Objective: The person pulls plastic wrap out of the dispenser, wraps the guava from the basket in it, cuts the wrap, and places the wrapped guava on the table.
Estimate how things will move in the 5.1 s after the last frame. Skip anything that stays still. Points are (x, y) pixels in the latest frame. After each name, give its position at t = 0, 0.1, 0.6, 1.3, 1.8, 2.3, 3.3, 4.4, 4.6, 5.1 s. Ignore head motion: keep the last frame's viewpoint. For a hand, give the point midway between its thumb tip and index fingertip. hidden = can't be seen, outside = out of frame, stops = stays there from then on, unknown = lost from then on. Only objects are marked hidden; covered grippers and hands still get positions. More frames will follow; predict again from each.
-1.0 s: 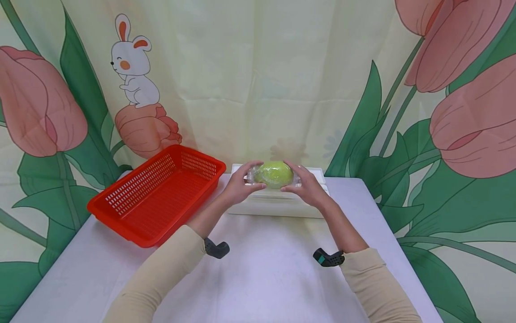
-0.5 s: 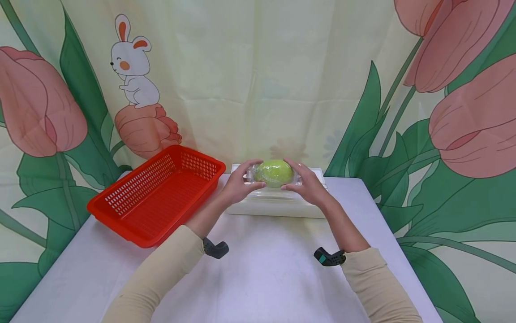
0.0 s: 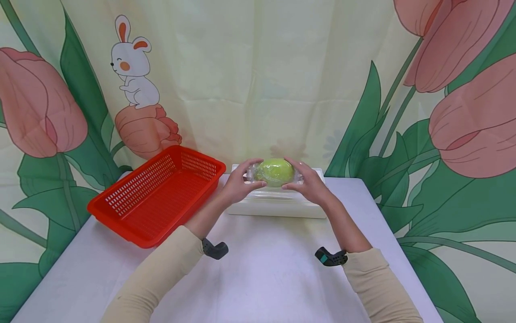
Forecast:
green guava: (275, 172) (275, 172) (276, 171) (276, 170) (277, 169) (277, 167) (276, 175) (271, 189) stops
clear plastic wrap sheet: (275, 175) (275, 175) (276, 174) (276, 173) (277, 172) (277, 171) (274, 178) (270, 189) stops
left hand: (267, 172) (267, 172) (267, 171) (268, 170) (268, 169) (269, 168) (268, 170) (266, 185) stops
right hand: (286, 173) (286, 173) (286, 172) (287, 171) (288, 170) (289, 168) (287, 175) (279, 190) stops

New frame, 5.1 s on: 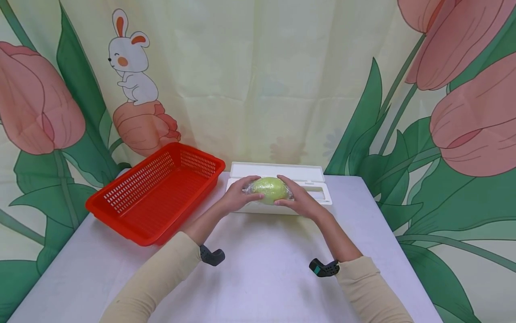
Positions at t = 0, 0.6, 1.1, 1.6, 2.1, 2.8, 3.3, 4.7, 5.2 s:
green guava: (269, 190) (270, 183) (271, 177) (271, 175) (272, 174) (269, 193) (268, 207) (265, 222) (266, 223)
clear plastic wrap sheet: (268, 190) (270, 183) (270, 179) (271, 178) (272, 176) (269, 193) (268, 206) (266, 220) (266, 221)
left hand: (265, 187) (266, 179) (267, 174) (267, 171) (268, 170) (265, 190) (264, 206) (262, 220) (259, 215)
right hand: (278, 189) (279, 182) (281, 177) (283, 174) (284, 173) (281, 192) (277, 205) (275, 220) (279, 215)

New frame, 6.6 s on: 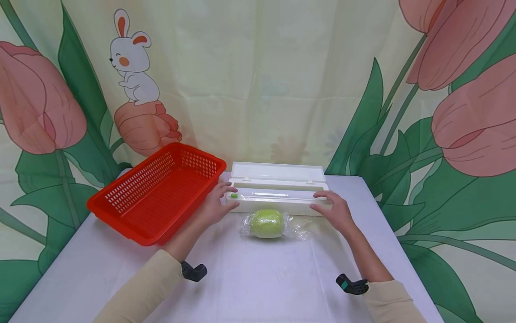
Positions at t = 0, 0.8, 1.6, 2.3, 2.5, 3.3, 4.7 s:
small green slide cutter: (235, 196) (235, 196) (235, 196) (237, 195) (239, 194) (245, 195) (251, 194)

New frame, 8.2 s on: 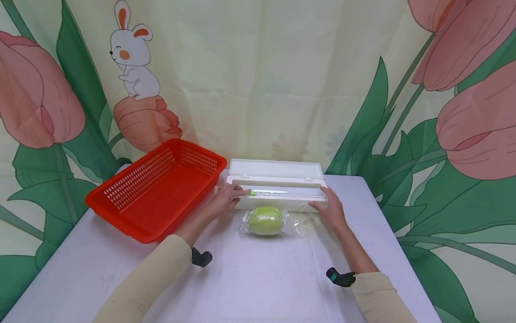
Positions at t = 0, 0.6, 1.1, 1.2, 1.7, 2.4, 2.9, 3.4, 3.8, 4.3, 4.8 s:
small green slide cutter: (253, 193) (253, 193) (258, 194) (257, 193) (257, 193) (257, 193) (257, 193) (257, 193) (256, 193) (258, 194) (270, 195)

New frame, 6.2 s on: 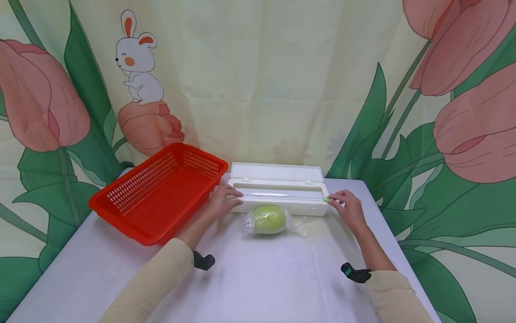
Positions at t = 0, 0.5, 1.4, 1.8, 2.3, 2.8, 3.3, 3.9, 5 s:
left hand: (245, 199) (248, 198) (248, 207) (246, 214) (246, 223) (256, 219) (266, 222) stops
right hand: (332, 200) (317, 201) (315, 205) (320, 210) (313, 230) (291, 217) (282, 221) stops

